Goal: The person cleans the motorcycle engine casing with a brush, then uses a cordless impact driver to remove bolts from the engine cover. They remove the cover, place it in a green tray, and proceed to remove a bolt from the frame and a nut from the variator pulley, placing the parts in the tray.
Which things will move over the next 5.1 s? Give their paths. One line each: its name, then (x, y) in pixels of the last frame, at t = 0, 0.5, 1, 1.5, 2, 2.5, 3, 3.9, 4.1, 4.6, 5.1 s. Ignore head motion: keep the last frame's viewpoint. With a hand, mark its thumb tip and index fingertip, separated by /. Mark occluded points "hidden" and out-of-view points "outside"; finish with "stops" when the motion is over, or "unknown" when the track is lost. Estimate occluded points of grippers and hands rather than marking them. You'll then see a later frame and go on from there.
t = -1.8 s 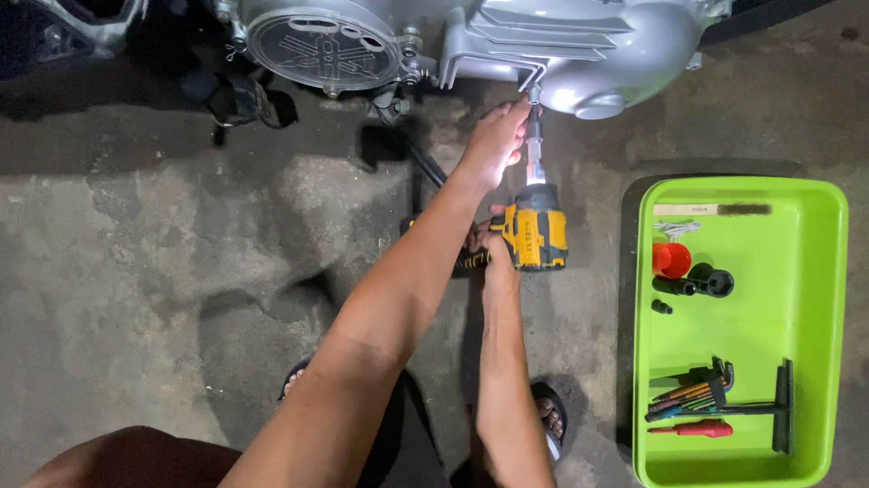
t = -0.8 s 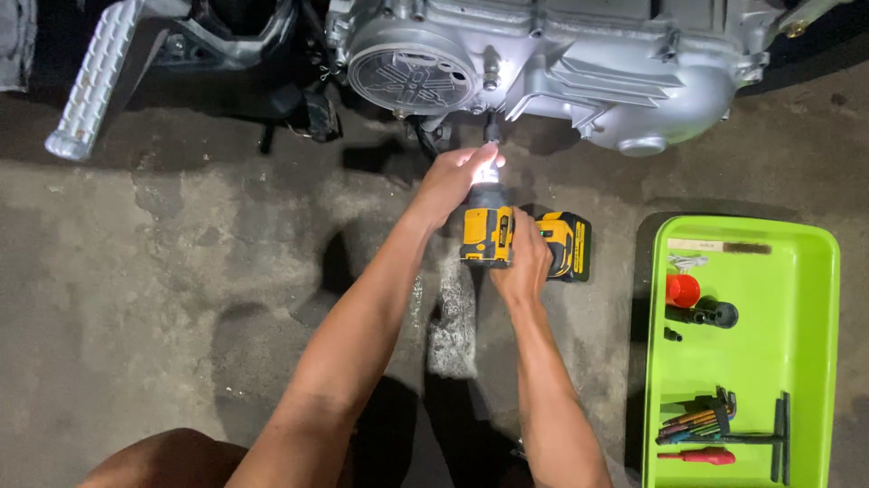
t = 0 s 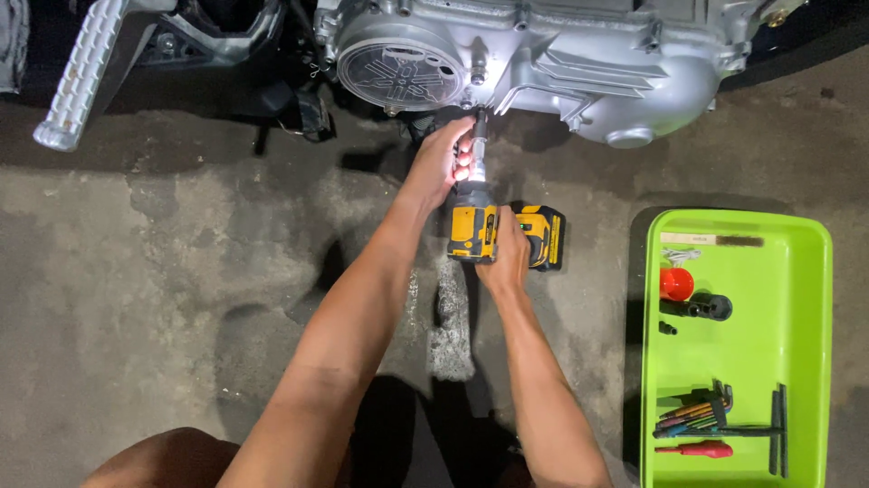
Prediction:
yellow and black cordless impact driver: (479, 229) (476, 259) (439, 245) (414, 230) (407, 226) (410, 233) (412, 268) (369, 209) stops
bunch of metal bolts: hidden (453, 195) (388, 170) (385, 168) (382, 166) (388, 152) hidden hidden hidden hidden hidden
left hand: (469, 122)/(473, 133) (459, 135)/(471, 151) (389, 149)/(398, 144) (397, 141)/(411, 155) (384, 138)/(409, 143) (390, 116)/(410, 123) (403, 140)/(410, 153) (345, 119)/(369, 137) (341, 117)/(364, 134) (351, 112)/(381, 123) (355, 102)/(386, 111)
right hand: (476, 231)/(491, 217) (475, 260)/(491, 227) (444, 253)/(457, 215) (421, 234)/(432, 199) (416, 239)/(426, 210) (415, 238)/(426, 219) (420, 275)/(430, 237) (381, 216)/(386, 179) (379, 219)/(383, 178) (379, 223)/(387, 186) (378, 219)/(388, 195)

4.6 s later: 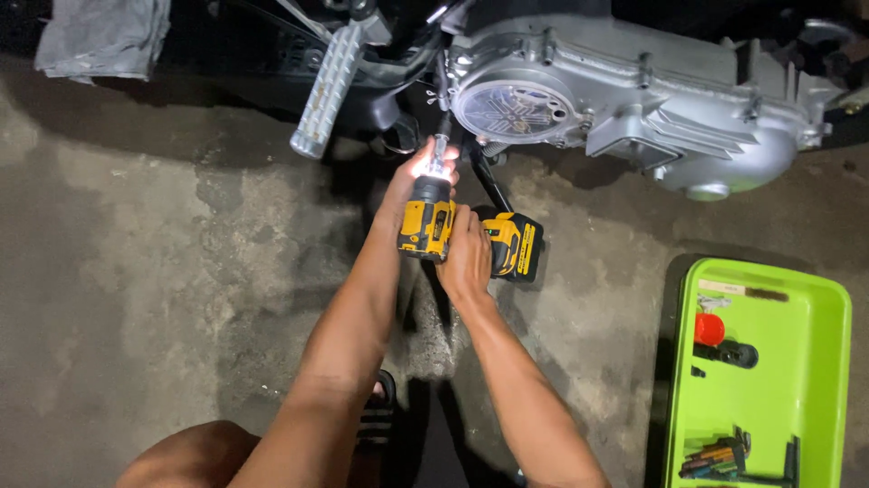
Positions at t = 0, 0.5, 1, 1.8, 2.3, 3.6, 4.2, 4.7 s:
yellow and black cordless impact driver: (432, 226) (432, 230) (438, 290) (480, 292) (489, 279) (437, 233) (427, 230) (422, 229)
black side kickstand with spring: (399, 136) (399, 136) (399, 136) (381, 142) (342, 157) (277, 161) stops
left hand: (429, 139)/(453, 153) (429, 129)/(453, 140) (416, 125)/(428, 134) (358, 145)/(376, 182) (360, 187)/(354, 194) (435, 115)/(450, 137) (421, 116)/(452, 137) (429, 112)/(456, 143)
right hand: (439, 246)/(454, 213) (440, 242)/(455, 221) (440, 297)/(458, 261) (469, 302)/(481, 285) (477, 293)/(485, 281) (445, 241)/(460, 204) (436, 242)/(454, 202) (430, 245)/(452, 206)

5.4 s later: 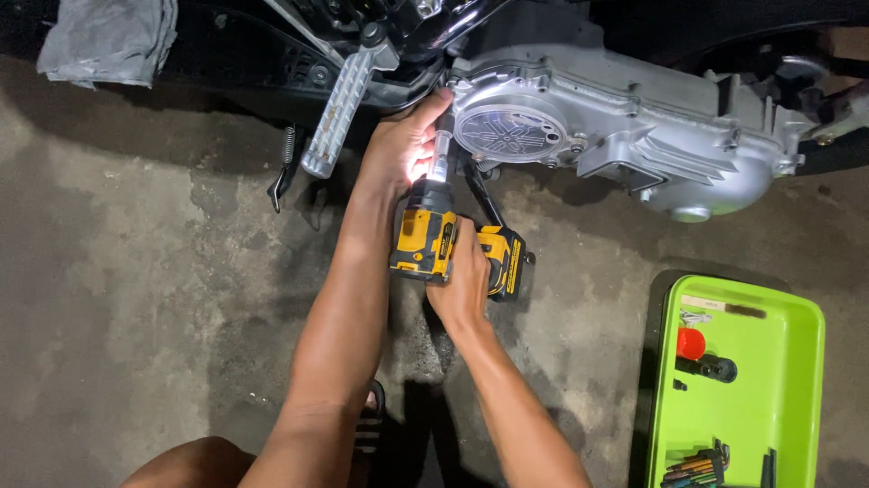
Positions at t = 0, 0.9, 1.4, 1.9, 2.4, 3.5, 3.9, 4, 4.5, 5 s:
yellow and black cordless impact driver: (429, 239) (586, 311) (647, 341) (628, 348) (615, 324) stops
bunch of metal bolts: hidden (415, 201) (432, 238) (475, 268) (550, 259) (817, 327) (801, 323) (763, 330) (726, 330) (695, 331)
left hand: (448, 92)/(446, 117) (412, 184)/(422, 197) (446, 237)/(420, 240) (480, 246)/(472, 268) (558, 241)/(574, 250) (829, 371)/(861, 335) (720, 357)/(712, 349) (695, 350)/(688, 346) (618, 318)/(611, 327) (606, 315)/(602, 320)
right hand: (429, 251)/(451, 220) (559, 317)/(566, 303) (614, 323)/(631, 320) (585, 330)/(602, 325) (548, 283)/(529, 275) (802, 336)/(786, 298) (776, 304)/(780, 318) (751, 304)/(744, 317) (665, 319)/(666, 323) (681, 327)/(682, 320)

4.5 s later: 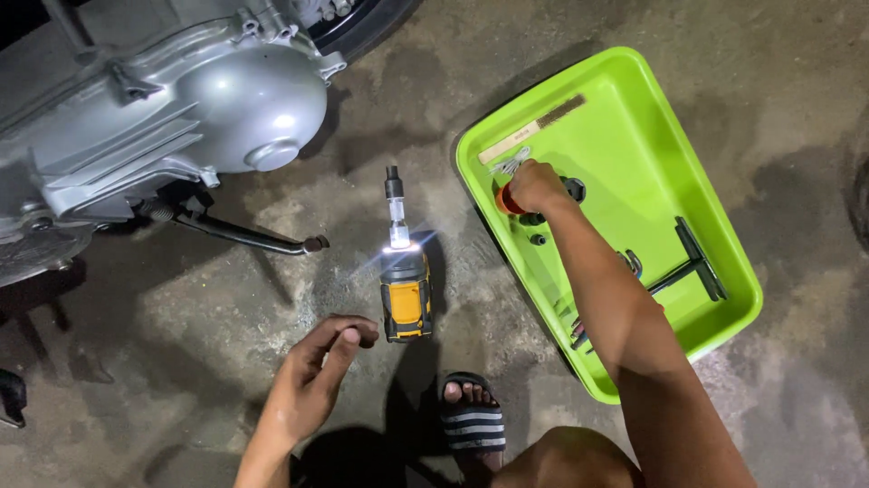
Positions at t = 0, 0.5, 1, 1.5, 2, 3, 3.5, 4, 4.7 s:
silver engine cover: (122, 149) (122, 149) (122, 149) (161, 149) (160, 184) (172, 259) (162, 307) (110, 411) outside
bunch of metal bolts: (532, 185) (513, 200) (496, 214) stops
left hand: (353, 333)/(373, 331) (352, 331)/(367, 325) outside outside outside outside outside/(14, 380) outside outside
right hand: (517, 187)/(525, 186) (528, 189)/(528, 178) (404, 38)/(395, 55) (394, 41)/(374, 43) (397, 64)/(398, 56) (369, 68)/(337, 89) (307, 130)/(290, 141) (269, 263)/(269, 232) (424, 382)/(386, 305)

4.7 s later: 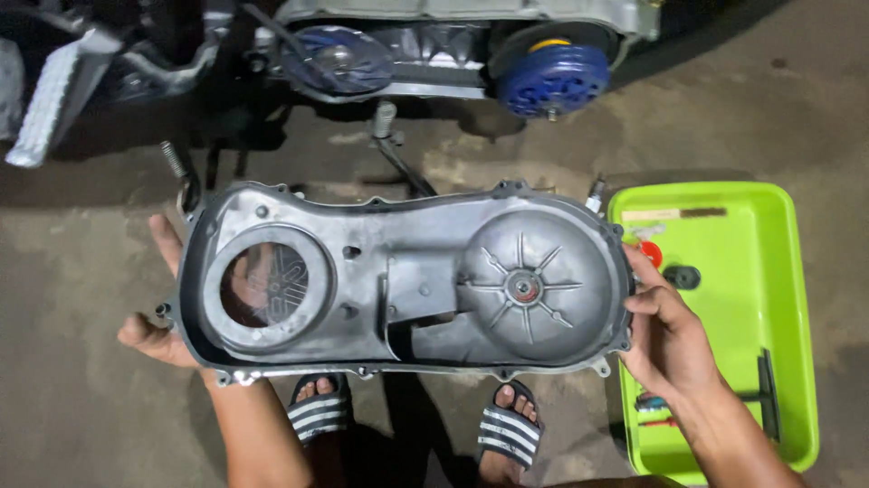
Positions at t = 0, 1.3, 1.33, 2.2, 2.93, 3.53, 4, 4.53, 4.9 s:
silver engine cover: (405, 287) (493, 301) (490, 300) (391, 323) (376, 297) (366, 300) (350, 291) (351, 318) (342, 312)
left hand: (129, 325)/(160, 221) (285, 256)/(320, 218) (284, 256)/(316, 220) (222, 256)/(232, 211) (193, 213)/(227, 188) (68, 244)/(165, 251) (118, 290)/(175, 291) (222, 282)/(227, 296) (229, 288)/(221, 294)
right hand: (633, 302)/(609, 246) (716, 355)/(702, 309) (710, 355)/(696, 309) (579, 387)/(568, 383) (566, 343)/(572, 321) (579, 297)/(569, 267) (502, 258)/(492, 266) (468, 298)/(467, 304) (459, 284)/(458, 286)

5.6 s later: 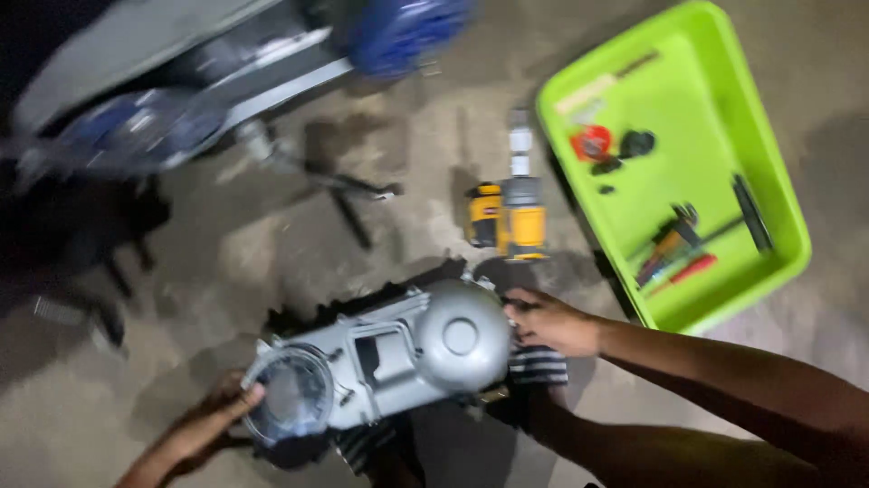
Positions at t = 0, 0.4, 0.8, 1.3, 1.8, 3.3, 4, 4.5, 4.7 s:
silver engine cover: (387, 359) (528, 343) (804, 396) outside outside (799, 185) outside stops
left hand: (256, 387)/(262, 385) (388, 330)/(372, 314) (551, 292)/(523, 270) outside outside (755, 126)/(756, 98) outside outside outside
right hand: (510, 309)/(507, 300) (654, 345)/(638, 321) outside outside outside (832, 250)/(800, 262) outside outside outside

